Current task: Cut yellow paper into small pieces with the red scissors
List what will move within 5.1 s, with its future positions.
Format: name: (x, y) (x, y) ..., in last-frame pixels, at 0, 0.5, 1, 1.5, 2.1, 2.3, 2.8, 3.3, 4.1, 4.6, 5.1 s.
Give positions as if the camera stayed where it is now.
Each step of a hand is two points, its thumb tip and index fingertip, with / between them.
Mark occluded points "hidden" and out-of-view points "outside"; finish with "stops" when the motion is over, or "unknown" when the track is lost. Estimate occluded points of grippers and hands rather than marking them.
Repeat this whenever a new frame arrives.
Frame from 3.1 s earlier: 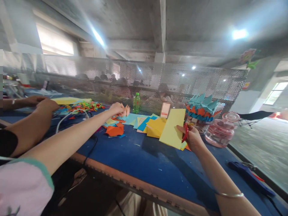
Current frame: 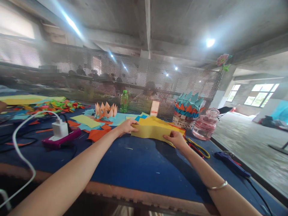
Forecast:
yellow paper strip: (152, 133) (154, 133) (151, 131) (145, 126) (147, 128) (148, 131) (152, 139) (145, 142) (156, 140) (158, 139) (158, 137)
light green paper square: (170, 143) (170, 143) (170, 143) (170, 140) (170, 140) (171, 139) (162, 132) (153, 140) (139, 125) (140, 126) (139, 123)
left hand: (139, 131)/(139, 127) (138, 131)/(139, 129) (138, 130)/(137, 128) (137, 127)/(137, 123) (137, 128)/(136, 127) (139, 131)/(139, 129) (149, 133)/(147, 134) (155, 135)/(152, 135) (142, 123)/(141, 122) (143, 124)/(141, 124) (142, 121)/(139, 122)
right hand: (162, 136)/(162, 134) (162, 138)/(162, 137) (166, 134)/(165, 135) (170, 140)/(174, 136) (170, 142)/(175, 135) (171, 140)/(173, 136) (163, 132)/(164, 137) (158, 134)/(157, 140) (161, 142)/(163, 138) (162, 142)/(161, 134) (164, 132)/(164, 136)

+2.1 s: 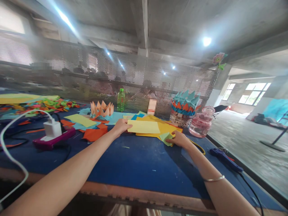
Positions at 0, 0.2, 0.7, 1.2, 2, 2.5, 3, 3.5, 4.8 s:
yellow paper strip: (144, 127) (145, 130) (149, 138) (141, 141) (153, 138) (155, 138) (154, 135) (156, 133) (153, 122)
light green paper square: (166, 139) (167, 137) (159, 131) (150, 139) (137, 124) (138, 124) (137, 123) (140, 130) (142, 123)
left hand: (134, 127)/(133, 126) (136, 130)/(136, 128) (145, 132)/(144, 133) (152, 134)/(149, 134) (138, 122)/(138, 121) (139, 123)/(138, 123) (138, 120)/(136, 121) (142, 125)/(141, 125) (142, 122)/(140, 112)
right hand: (167, 140)/(171, 133) (168, 138)/(169, 135) (160, 131)/(161, 135) (155, 133)/(154, 138) (158, 140)/(159, 136) (159, 140)/(158, 133) (160, 131)/(161, 134) (160, 127)/(161, 132) (151, 124)/(149, 125)

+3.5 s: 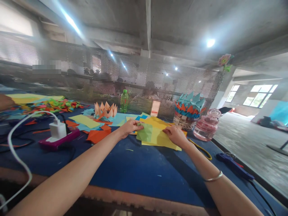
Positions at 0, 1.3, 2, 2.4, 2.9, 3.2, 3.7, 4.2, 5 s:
yellow paper strip: (160, 135) (158, 124) (166, 126) (166, 126) (166, 126) (166, 123) (165, 124) stops
light green paper square: (144, 132) (146, 125) (148, 128) (148, 128) (149, 127) (149, 126) (149, 125) stops
left hand: (146, 127)/(145, 127) (146, 124)/(144, 114) (148, 121)/(147, 121) (147, 120)/(147, 122) (150, 126)/(149, 124) (149, 126)/(147, 125) (149, 125)/(147, 124) (148, 124)/(147, 124) (146, 122)/(146, 122)
right hand: (164, 130)/(165, 135) (155, 126)/(153, 127) (154, 130)/(154, 134) (154, 131)/(155, 138) (154, 130)/(155, 136) (158, 125)/(157, 128) (158, 127)/(157, 129) (156, 128)/(156, 129) (155, 129)/(155, 129)

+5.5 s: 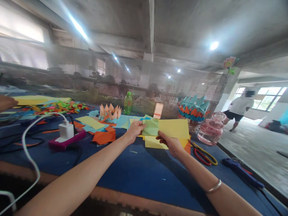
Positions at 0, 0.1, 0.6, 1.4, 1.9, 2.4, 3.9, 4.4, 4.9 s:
light green paper square: (150, 127) (150, 127) (151, 128) (151, 128) (151, 128) (151, 129) (151, 130) (146, 138) (146, 138)
right hand: (159, 132)/(159, 132) (158, 132)/(159, 132) (159, 132)/(159, 132) (159, 133)/(159, 135) (159, 132)/(159, 135) (159, 133)/(160, 134) (158, 134)/(159, 135) (154, 138)/(153, 141) (154, 137)/(155, 142)

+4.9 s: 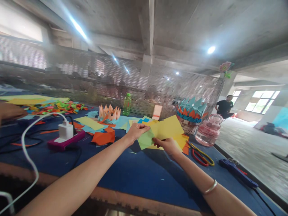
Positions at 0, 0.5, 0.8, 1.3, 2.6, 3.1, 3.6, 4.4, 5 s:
red scissors: (198, 156) (198, 156) (198, 156) (198, 156) (198, 156) (198, 156) (198, 156) (188, 145) (164, 143)
yellow paper strip: (164, 130) (162, 128) (161, 128) (160, 127) (159, 127) (158, 127) (158, 126) (155, 124) (145, 115)
light green paper square: (146, 139) (146, 140) (145, 140) (145, 139) (144, 144) (144, 143) (145, 142) (144, 140) (137, 132)
left hand: (151, 128)/(151, 130) (150, 128)/(150, 130) (149, 128)/(149, 130) (149, 128)/(149, 129) (153, 138)/(151, 136) (153, 137)/(151, 136) (152, 135)/(151, 134) (151, 134)/(149, 132) (143, 125)/(141, 124)

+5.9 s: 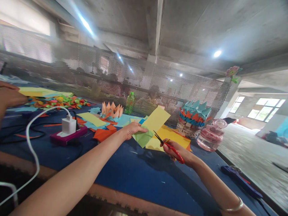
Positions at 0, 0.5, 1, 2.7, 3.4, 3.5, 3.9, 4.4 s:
red scissors: (168, 147) (167, 148) (167, 148) hidden (164, 151) (164, 151) (164, 153) (163, 153)
yellow paper strip: (154, 122) (157, 125) (159, 125) (159, 125) (163, 128) (163, 128) (160, 130) (151, 133)
light green paper square: (143, 137) (144, 140) (145, 141) (144, 141) (146, 144) stops
left hand: (150, 132)/(149, 130) (152, 134)/(151, 133) (152, 135)/(151, 134) (152, 135)/(151, 133) (154, 138)/(154, 136) stops

